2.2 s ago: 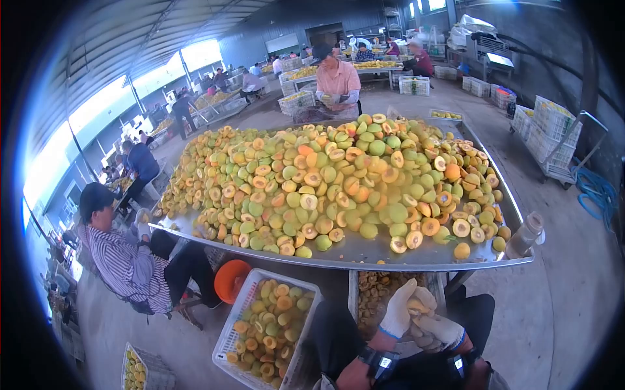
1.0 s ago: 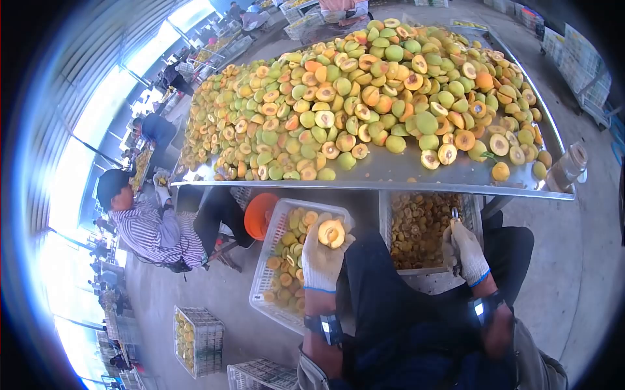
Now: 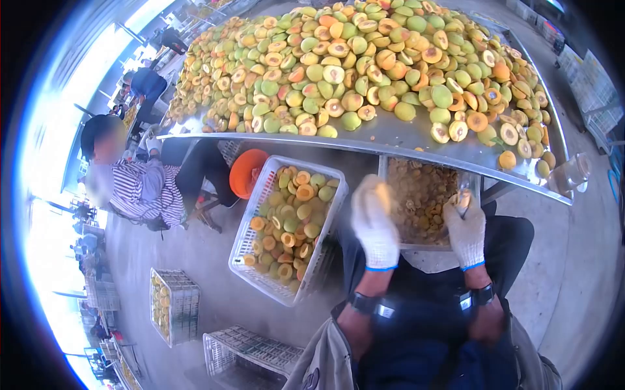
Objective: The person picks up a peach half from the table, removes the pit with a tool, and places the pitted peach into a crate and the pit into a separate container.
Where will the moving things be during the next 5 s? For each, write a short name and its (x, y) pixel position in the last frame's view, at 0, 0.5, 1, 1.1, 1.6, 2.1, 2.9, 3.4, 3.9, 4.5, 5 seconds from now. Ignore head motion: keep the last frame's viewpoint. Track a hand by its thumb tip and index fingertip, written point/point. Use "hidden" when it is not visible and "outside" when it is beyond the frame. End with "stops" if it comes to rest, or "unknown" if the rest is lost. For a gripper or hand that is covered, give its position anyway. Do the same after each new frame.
metal pitting tool: (461, 200) (475, 206) (472, 201) (475, 201) (472, 200) (473, 192) (469, 200) (466, 204) (461, 209) (470, 214) (476, 222)
yellow-green peach half: (439, 133) (439, 133) (439, 133) (439, 133) (446, 136) (457, 178) (455, 189) (455, 192) (459, 196) (476, 199) (482, 208)
left hand: (368, 193)/(376, 182) (262, 259)/(266, 260) (386, 160)/(385, 156) (426, 139)/(418, 134) (449, 139)/(438, 125) (454, 168)/(463, 165) (445, 166)/(461, 176) (448, 166)/(463, 178) (447, 168)/(467, 182) (469, 166)/(485, 191) (485, 168)/(491, 206)
right hand: (451, 204)/(451, 203) (467, 212)/(468, 207) (465, 203)/(463, 208) (469, 201)/(464, 208) (473, 203)/(468, 206) (476, 202)/(467, 196) (471, 205)/(470, 202) (468, 209)/(465, 208) (460, 215)/(463, 209) (471, 223)/(463, 216) (474, 227)/(464, 257)

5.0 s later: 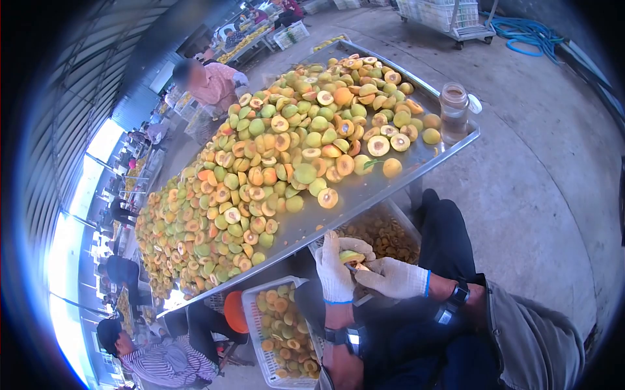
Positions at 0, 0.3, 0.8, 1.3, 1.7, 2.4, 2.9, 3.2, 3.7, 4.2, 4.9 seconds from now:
metal pitting tool: (359, 267) (357, 271) (356, 275) (358, 247) (353, 261) (361, 258) (366, 245) (374, 233) (367, 240) (357, 246) (349, 259)
yellow-green peach half: (352, 257) (353, 264) (348, 266) (295, 283) hidden hidden hidden hidden hidden hidden hidden
yellow peach half: (328, 198) (328, 198) (328, 198) (328, 198) (328, 198) (328, 198) (328, 198) (328, 198) (333, 196) (343, 248) (340, 258)
peach pit: hidden hidden hidden (362, 243) (355, 257) (361, 252) hidden hidden hidden hidden hidden
left hand: (324, 234)/(361, 248) (334, 239)/(366, 259) (329, 248)/(359, 263) (273, 279)/(290, 267) (269, 356)/(269, 356) (348, 259)/(352, 251) (357, 251)/(359, 251) (323, 219)/(318, 216) (338, 194)/(326, 195) (321, 247)/(336, 229) (322, 253)/(334, 244)
right hand: (356, 274)/(372, 295) (358, 274)/(377, 297) (361, 277)/(375, 290) (366, 246)/(369, 268) (359, 265)/(365, 274) (366, 258)/(366, 275) (373, 242)/(376, 268) (377, 235)/(375, 257) (370, 244)/(367, 252) (362, 251)/(364, 251) (350, 264)/(353, 259)

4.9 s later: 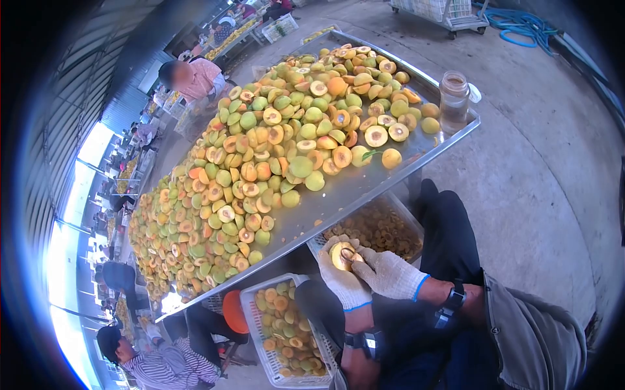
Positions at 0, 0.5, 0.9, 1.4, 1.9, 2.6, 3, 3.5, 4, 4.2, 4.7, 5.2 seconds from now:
metal pitting tool: (353, 255) (354, 259) (352, 265) (356, 271) (358, 276) (361, 261) (363, 252) (368, 248) (372, 240) (365, 238) (365, 240) (366, 246)
yellow peach half: (343, 255) (343, 257) (341, 261) (347, 260) (350, 266) (310, 281) hidden hidden hidden hidden hidden hidden
large green peach half: (301, 167) (301, 167) (301, 167) (301, 167) (301, 167) (301, 167) (301, 167) (301, 166) (295, 183) (313, 216) (340, 241) (344, 255)
left hand: (323, 251)/(336, 240) (318, 252)/(336, 241) (315, 255)/(339, 246) (318, 246)/(348, 246) (315, 249)/(353, 254) (297, 274)/(306, 269) (246, 319)/(247, 318) (309, 165)/(291, 157) (304, 179)/(294, 170) (298, 216)/(312, 203) (325, 252)/(331, 228) (323, 257)/(339, 242)
right hand: (354, 261)/(356, 255) (355, 268)/(358, 254) (353, 273)/(360, 263) (355, 280)/(360, 277) (357, 277)/(371, 297) (364, 266)/(380, 284) (367, 246)/(378, 273) (369, 251)/(374, 265) (371, 245)/(376, 260) (371, 241)/(374, 256) (365, 254)/(368, 255) (369, 255)/(372, 258)

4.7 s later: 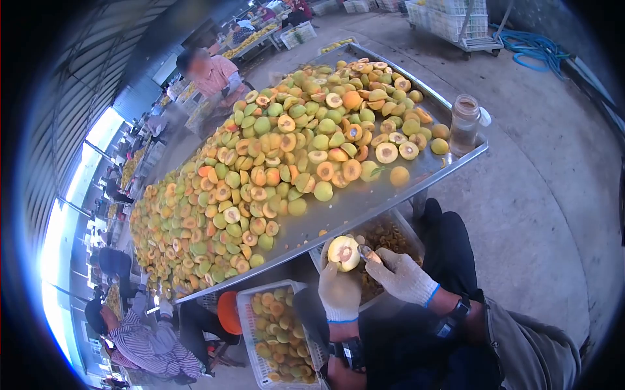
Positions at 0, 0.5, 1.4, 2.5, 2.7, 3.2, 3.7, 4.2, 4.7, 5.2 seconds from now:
metal pitting tool: (369, 253) (369, 258) (348, 273) (352, 285) (353, 286) (351, 291) (352, 289) (357, 288) (360, 292) (366, 297)
large green peach half: (344, 253) (346, 266) (337, 275) (342, 279) (342, 278) (343, 281) (344, 280) (351, 277) (360, 283) (367, 285)
left hand: (330, 262)/(337, 239) (327, 267)/(343, 253) (313, 274)/(332, 261) (320, 275)/(336, 261) (321, 273)/(339, 260) (317, 271)/(345, 264) (320, 268)/(348, 264) (327, 268)/(349, 259) (339, 269)/(366, 268) (356, 271)/(376, 275)
right hand: (368, 266)/(371, 268) (371, 268)/(374, 271) (350, 281)/(358, 280) (348, 293)/(352, 289) (351, 294)/(358, 298) (349, 299)/(354, 300) (350, 296)/(361, 313) (356, 292)/(372, 310) (361, 296)/(368, 315) (368, 298)/(368, 315)

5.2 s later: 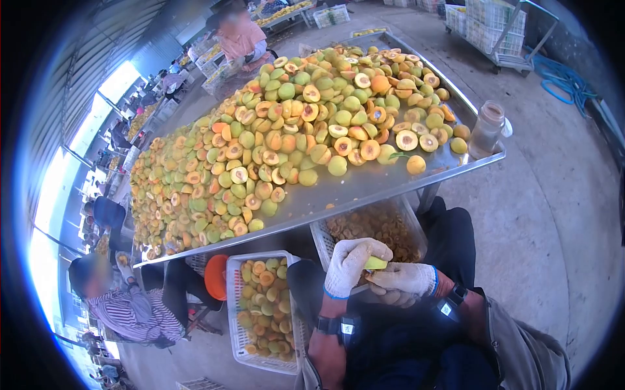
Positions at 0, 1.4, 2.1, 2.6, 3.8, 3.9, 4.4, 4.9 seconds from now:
metal pitting tool: (369, 276) (366, 261) (381, 235) (370, 247) (390, 228) (388, 230) (376, 233) (370, 243)
large green peach half: (374, 263) (355, 249) hidden hidden hidden hidden hidden hidden
yellow peach half: (337, 166) (337, 166) (337, 166) (337, 166) hidden hidden (356, 224) (359, 240)
peach pit: hidden (362, 254) (381, 229) (367, 239) hidden hidden hidden hidden
left hand: (366, 245)/(384, 255) (333, 239)/(352, 237) (253, 339)/(259, 338) (294, 277)/(291, 269) (348, 164)/(332, 158) (346, 168)/(333, 161) (335, 215)/(351, 206) (341, 229)/(355, 222)
right hand: (372, 277)/(368, 295) (365, 267)/(373, 262) (378, 243)/(380, 253) (369, 254)/(377, 252) (391, 235)/(397, 240) (389, 237)/(394, 241) (381, 243)/(383, 244) (372, 250)/(377, 247)

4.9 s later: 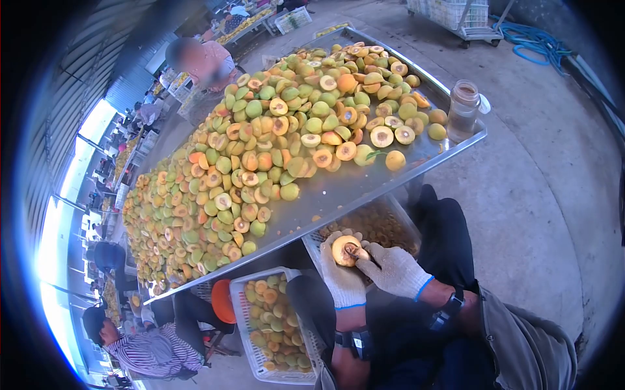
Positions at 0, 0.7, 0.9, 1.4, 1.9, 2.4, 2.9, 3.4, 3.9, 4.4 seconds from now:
metal pitting tool: (357, 253) (358, 258) (358, 259) (354, 270) (352, 272) (358, 271) (359, 277) (362, 276) (362, 246) (366, 249)
yellow peach half: (346, 251) (346, 255) (347, 256) (343, 262) (342, 263) (349, 264) (357, 268) (346, 262) (296, 276) hidden
left hand: (325, 243)/(339, 233) (318, 250)/(338, 241) (319, 251)/(339, 242) (311, 253)/(343, 248) (311, 251)/(342, 250) (326, 242)/(359, 256) (346, 247)/(369, 258) (322, 245)/(348, 249) (280, 276)/(287, 261) (247, 359)/(247, 359)
right hand: (360, 260)/(365, 254) (358, 266)/(365, 259) (358, 267)/(365, 259) (353, 278)/(358, 273) (353, 279)/(359, 276) (361, 277)/(369, 293) (361, 286)/(373, 303) (372, 275)/(378, 294) (365, 245)/(372, 263) (368, 245)/(372, 263)

